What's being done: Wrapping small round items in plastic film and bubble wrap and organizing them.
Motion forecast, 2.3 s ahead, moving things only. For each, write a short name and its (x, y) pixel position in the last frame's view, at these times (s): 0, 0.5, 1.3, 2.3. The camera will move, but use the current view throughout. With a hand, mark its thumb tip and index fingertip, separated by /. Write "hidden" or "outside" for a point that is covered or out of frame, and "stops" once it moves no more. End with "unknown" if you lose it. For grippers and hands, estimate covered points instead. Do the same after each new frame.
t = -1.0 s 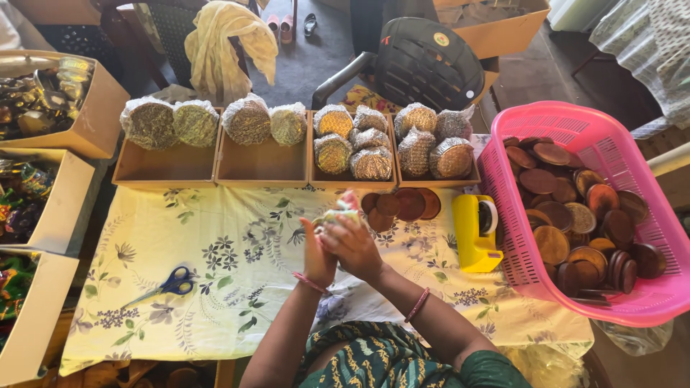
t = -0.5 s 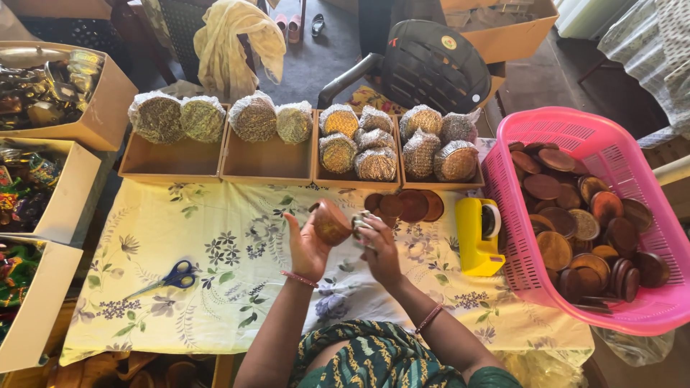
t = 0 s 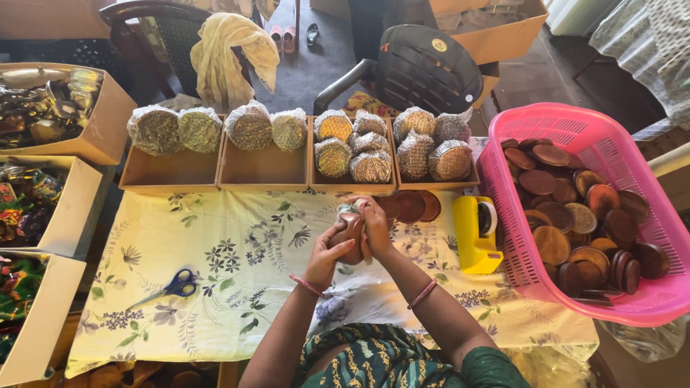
small round brown wooden container: (348, 236) (334, 220) (338, 235) (365, 239)
small patterned wiping cloth: (353, 211) (354, 225) (349, 209) (365, 214)
left hand: (349, 240)/(352, 223) (330, 225)/(332, 211) (359, 251)/(352, 234) (366, 239)/(364, 236)
right hand: (364, 203)/(352, 200) (354, 253)/(343, 234) (342, 226)/(340, 215) (389, 205)/(366, 204)

